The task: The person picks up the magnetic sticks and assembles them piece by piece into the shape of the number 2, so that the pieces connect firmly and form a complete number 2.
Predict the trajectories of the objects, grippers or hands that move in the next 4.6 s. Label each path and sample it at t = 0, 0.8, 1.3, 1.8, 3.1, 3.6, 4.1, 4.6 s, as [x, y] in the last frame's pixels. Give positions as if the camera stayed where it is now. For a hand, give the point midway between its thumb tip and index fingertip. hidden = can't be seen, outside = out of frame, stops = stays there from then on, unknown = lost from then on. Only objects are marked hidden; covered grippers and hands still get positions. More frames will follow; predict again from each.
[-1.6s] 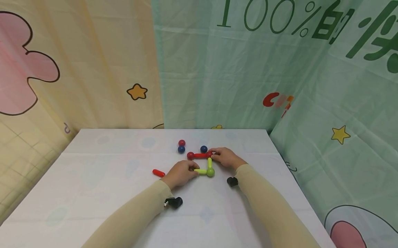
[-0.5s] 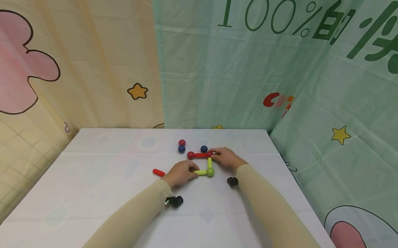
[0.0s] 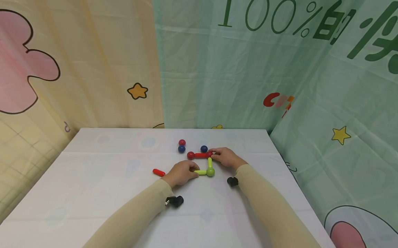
blue magnetic ball: [182, 149] [182, 149] [182, 149] [182, 149] [181, 148] [181, 150] [179, 154] [180, 159]
left hand: [198, 175] [197, 175] [198, 175] [198, 174] [181, 150] [180, 151] [179, 155] [179, 161]
right hand: [209, 155] [211, 154] [209, 163] [208, 171] stops

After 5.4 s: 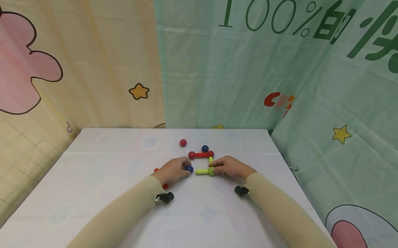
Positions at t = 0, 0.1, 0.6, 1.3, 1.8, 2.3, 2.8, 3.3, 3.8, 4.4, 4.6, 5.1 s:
left hand: [190, 171] [191, 172] [192, 172] [192, 173] [192, 173] [192, 173] [192, 173] [191, 172] [189, 171] [166, 170] [163, 172] [162, 175]

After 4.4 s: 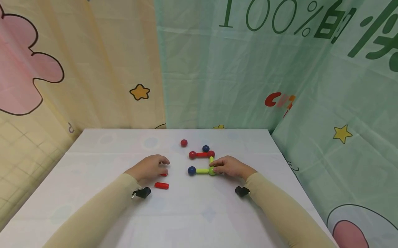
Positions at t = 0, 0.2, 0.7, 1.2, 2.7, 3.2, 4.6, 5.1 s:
red magnetic stick: [164, 174] [163, 174] [163, 172] [164, 170] [182, 173] [186, 175] stops
left hand: [167, 170] [164, 173] [163, 175] [164, 174] [182, 173] [186, 174] stops

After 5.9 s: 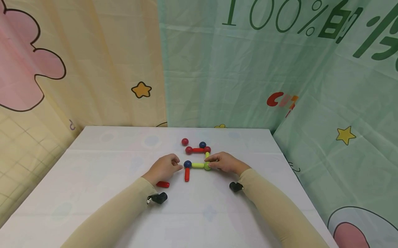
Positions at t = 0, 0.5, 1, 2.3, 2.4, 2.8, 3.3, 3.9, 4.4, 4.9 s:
red and green magnetic assembly: [207, 156] [207, 156] [207, 156] [207, 156] [207, 156] [207, 156] [207, 156] [207, 156] [203, 155] [199, 150]
red magnetic ball: [185, 142] [185, 142] [185, 142] [185, 142] [185, 142] [180, 142] [176, 143] [167, 153] [167, 163] [174, 180]
left hand: [179, 166] [174, 158] [175, 147] [185, 143] [184, 143] [181, 144] [176, 144] [167, 153] [168, 165] [176, 181]
right hand: [205, 165] [205, 165] [205, 165] [205, 166] [205, 166] [205, 165] [205, 165] [205, 166] [198, 161] [186, 166]

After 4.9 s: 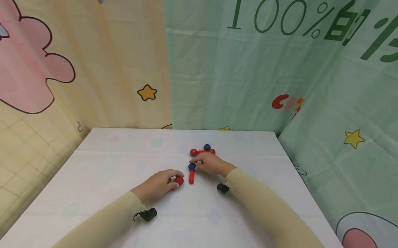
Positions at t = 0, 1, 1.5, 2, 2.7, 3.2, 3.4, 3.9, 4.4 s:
red magnetic ball: [179, 181] [186, 186] [188, 187] stops
left hand: [180, 183] [187, 189] [188, 188] stops

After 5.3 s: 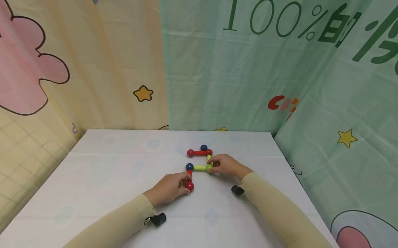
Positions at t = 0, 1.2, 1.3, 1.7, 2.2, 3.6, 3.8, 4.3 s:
left hand: [189, 188] [190, 185] [190, 185] [189, 184] [189, 183] [162, 187] stops

